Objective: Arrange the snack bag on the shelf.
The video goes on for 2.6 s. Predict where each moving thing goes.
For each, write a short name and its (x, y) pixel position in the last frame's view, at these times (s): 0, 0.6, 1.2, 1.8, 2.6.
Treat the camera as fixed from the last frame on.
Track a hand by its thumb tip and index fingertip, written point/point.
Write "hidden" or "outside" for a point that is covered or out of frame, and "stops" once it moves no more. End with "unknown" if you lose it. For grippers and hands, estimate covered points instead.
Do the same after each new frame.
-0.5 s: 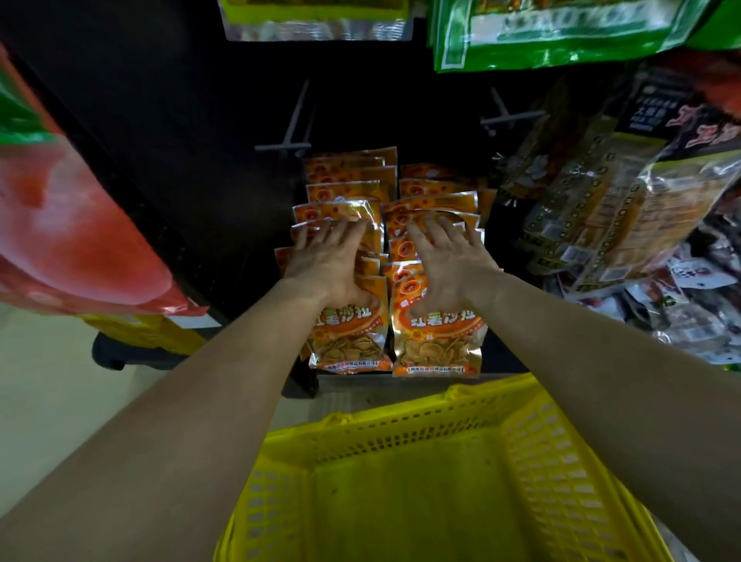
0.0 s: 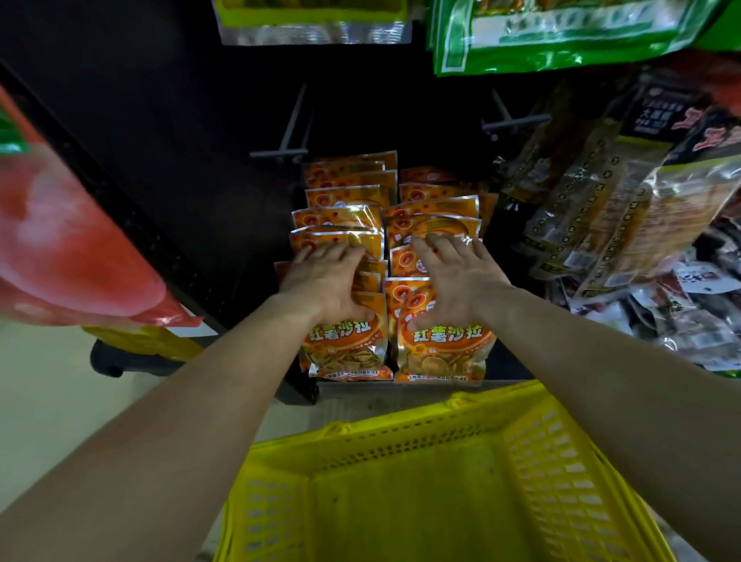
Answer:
left hand: (380, 316)/(365, 237) (388, 240)/(367, 202) (387, 209)/(362, 167) (386, 201)/(366, 155) (442, 319)/(428, 263)
right hand: (404, 327)/(414, 231) (423, 233)/(433, 188) (415, 213)/(431, 166) (427, 209)/(445, 157) (456, 276)/(468, 256)

